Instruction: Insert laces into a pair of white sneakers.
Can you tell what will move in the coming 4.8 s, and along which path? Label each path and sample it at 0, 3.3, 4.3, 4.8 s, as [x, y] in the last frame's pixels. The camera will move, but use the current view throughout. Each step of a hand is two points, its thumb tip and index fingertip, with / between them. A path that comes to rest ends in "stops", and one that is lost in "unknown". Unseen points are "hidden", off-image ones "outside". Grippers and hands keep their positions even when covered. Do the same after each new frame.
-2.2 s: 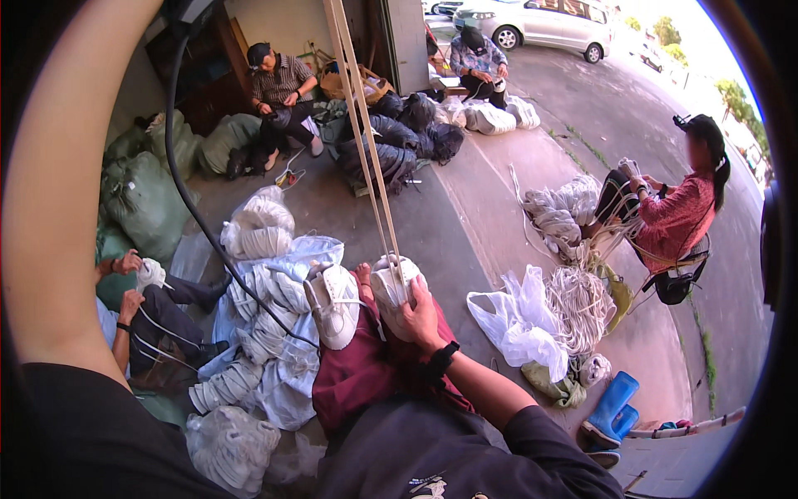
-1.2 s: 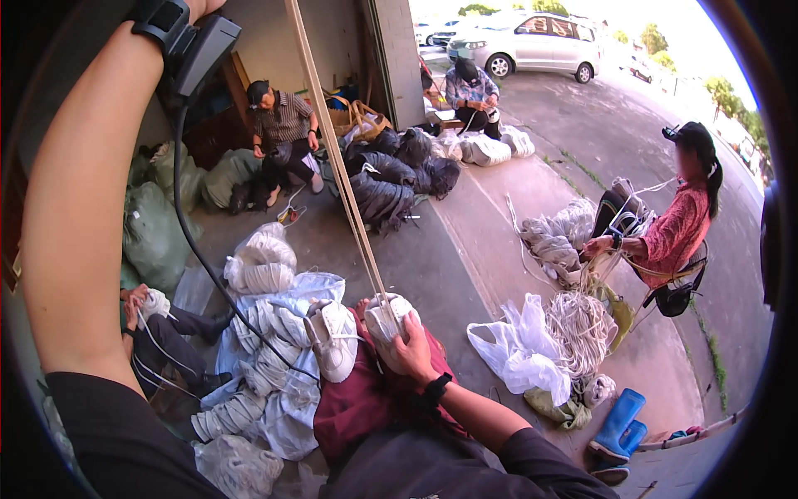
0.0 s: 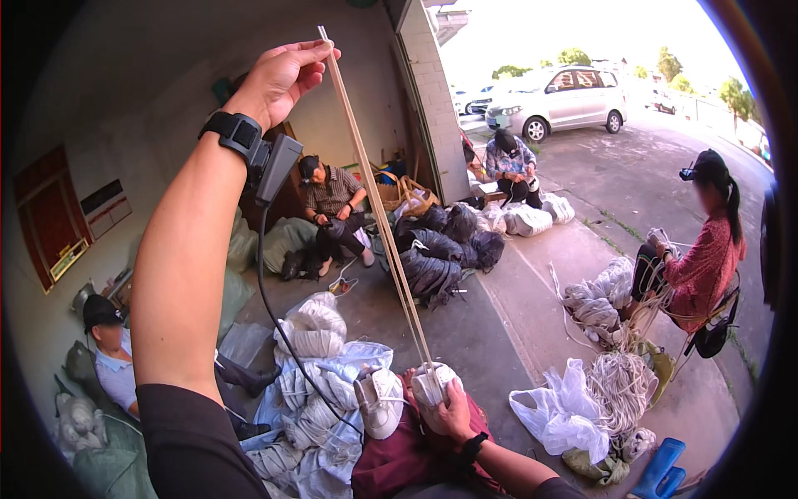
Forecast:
flat white shoelace: [377, 206] [396, 304] [416, 384] [390, 370]
left hand: [331, 40]/[336, 42] [356, 161]/[361, 164] [369, 366]/[373, 365] [220, 328]/[222, 318]
right hand: [441, 400]/[451, 378] [456, 392]/[458, 370] [477, 350]/[474, 355] [684, 231]/[677, 226]

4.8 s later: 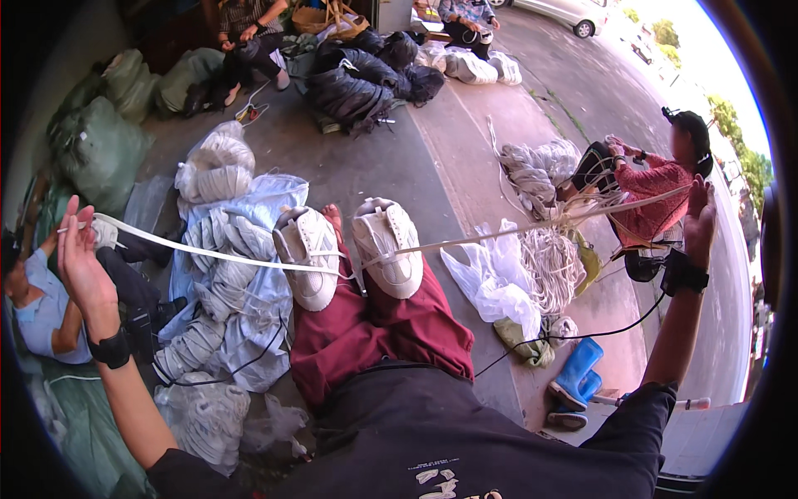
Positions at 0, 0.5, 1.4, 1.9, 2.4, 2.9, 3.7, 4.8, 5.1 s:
flat white shoelace: [397, 254] [500, 226] [432, 253] [406, 256] [401, 251] [393, 259] [386, 261] [395, 271] [395, 270]
left hand: [74, 217]/[77, 196] [345, 207]/[353, 196] [434, 277]/[430, 279] [420, 274]/[419, 277] [418, 270]/[418, 276] [382, 219]/[387, 217] [392, 213]/[384, 228] [393, 225]/[392, 234] [395, 224]/[398, 228]
right hand: [710, 185]/[703, 173] [716, 193]/[712, 186] [454, 212]/[451, 220] [404, 230]/[411, 235] [407, 231]/[415, 234] [400, 226]/[409, 229] [395, 238]/[402, 197] [393, 222]/[397, 181] [396, 222]/[391, 181]

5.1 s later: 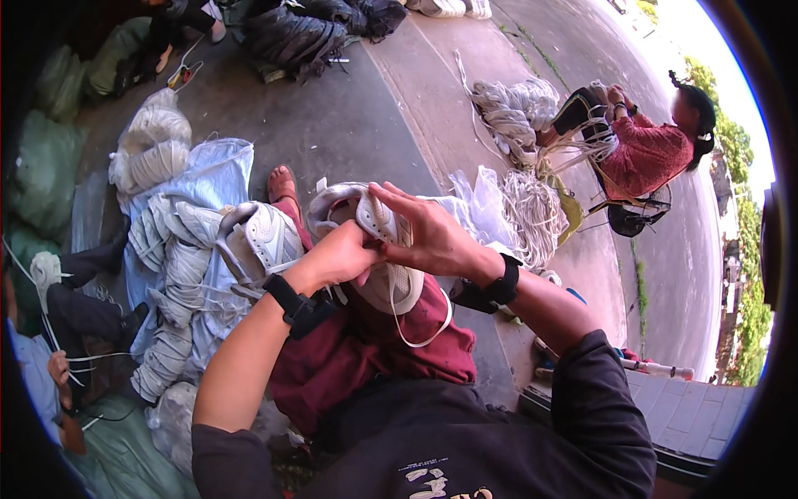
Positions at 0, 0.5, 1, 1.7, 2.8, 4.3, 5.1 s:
flat white shoelace: [397, 318] [397, 319] [400, 313] [405, 300] [393, 245] [359, 209] [365, 220]
left hand: [389, 247]/[393, 250] [396, 244]/[393, 248] [390, 246]/[381, 241] [395, 247]/[383, 244] [348, 245]/[345, 222] [257, 153]/[247, 165] [297, 197]/[286, 177]
right hand: [391, 249]/[378, 180] [403, 251]/[380, 190] [405, 242]/[409, 186] [418, 265]/[428, 260] [445, 243]/[436, 251] [453, 239]/[443, 246] [440, 247]/[444, 248]

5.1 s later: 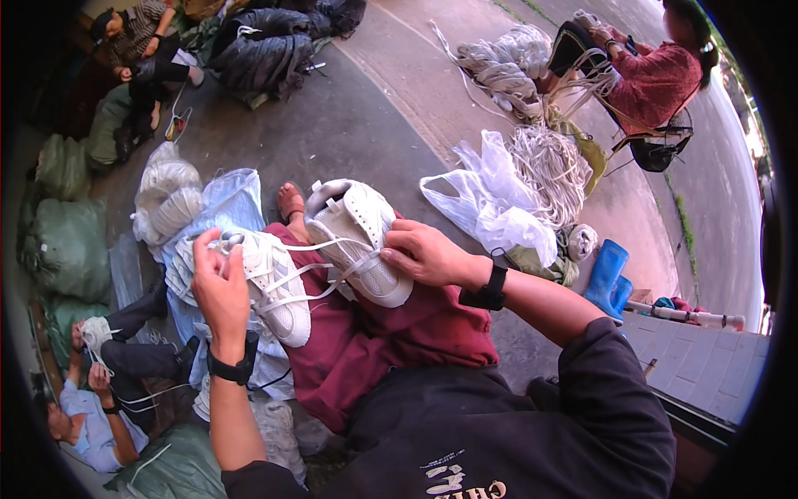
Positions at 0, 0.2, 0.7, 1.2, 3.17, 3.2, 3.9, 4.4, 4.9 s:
white sneaker: [359, 241] [358, 240] [364, 235] [370, 237] [365, 231] [365, 232] [376, 235] stops
flat white shoelace: [305, 247] [349, 253] [368, 253] [368, 249] [362, 276] [361, 275] [377, 290] [328, 300] [323, 314]
left hand: [238, 246]/[226, 232] [342, 252]/[339, 229] [372, 253]/[362, 247] [367, 246]/[352, 247] [370, 280]/[356, 269] [367, 282]/[354, 270] [366, 333]/[363, 322] [272, 347]/[259, 348] [288, 366]/[268, 375]
right hand: [388, 254]/[398, 252] [386, 254]/[396, 254] [387, 250]/[402, 251] [387, 253]/[404, 253] [378, 232]/[395, 177] [377, 232]/[394, 177] [393, 231]/[404, 179] [394, 231]/[410, 176] [396, 223]/[405, 181]

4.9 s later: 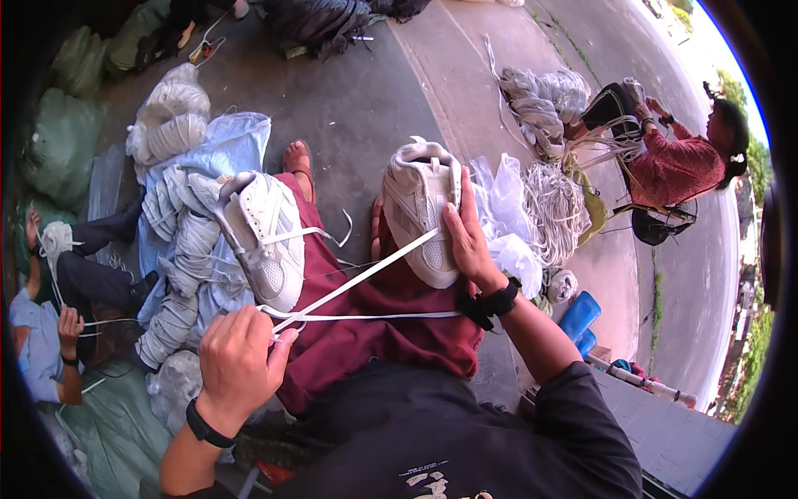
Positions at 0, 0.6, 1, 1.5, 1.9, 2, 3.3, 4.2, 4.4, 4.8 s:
flat white shoelace: [358, 279] [319, 300] [282, 286] [278, 281] [247, 287] [239, 291] [233, 299] [269, 310] [356, 325] [376, 358]
left hand: [294, 333]/[267, 340] [285, 356]/[257, 352] [231, 325]/[203, 316] [179, 316]/[167, 310] [119, 329]/[117, 329] [107, 336]/[106, 336] [73, 357]/[71, 356] [63, 287]/[70, 286] [212, 274]/[218, 285] [393, 241]/[382, 245]
right hand: [449, 206]/[467, 168] [428, 210]/[454, 173] [418, 213]/[450, 174] [417, 216]/[447, 176] [414, 216]/[440, 174] [419, 219]/[442, 175] [452, 220]/[470, 172] [418, 347]/[428, 325] [438, 492]/[439, 460] outside

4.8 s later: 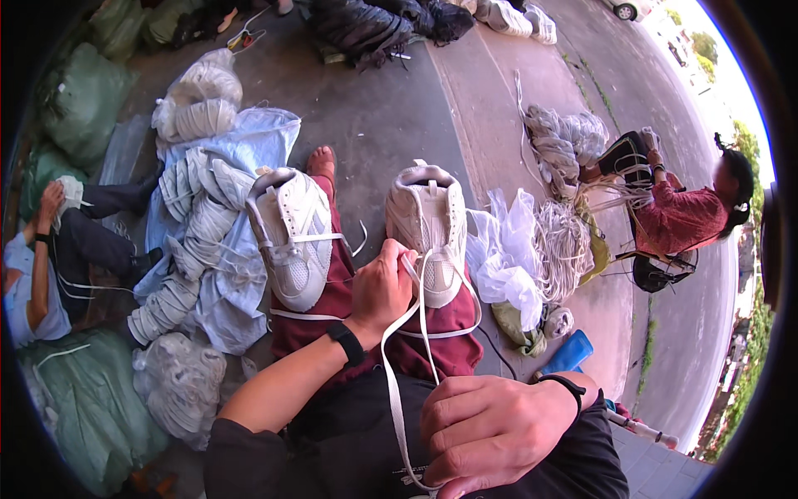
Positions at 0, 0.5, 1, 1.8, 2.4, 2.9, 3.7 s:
flat white shoelace: [397, 349] [428, 346] [435, 339] [403, 322] [402, 325] stops
left hand: [416, 251]/[406, 253] [421, 250]/[408, 253] [407, 253]/[407, 250] [422, 254]/[415, 256] [418, 253]/[435, 220] [423, 265]/[429, 242] [424, 248]/[415, 240]
right hand: outside/[449, 479] [482, 498]/[475, 476] [520, 480]/[508, 460] [448, 223]/[478, 180] [433, 229]/[470, 182] stops

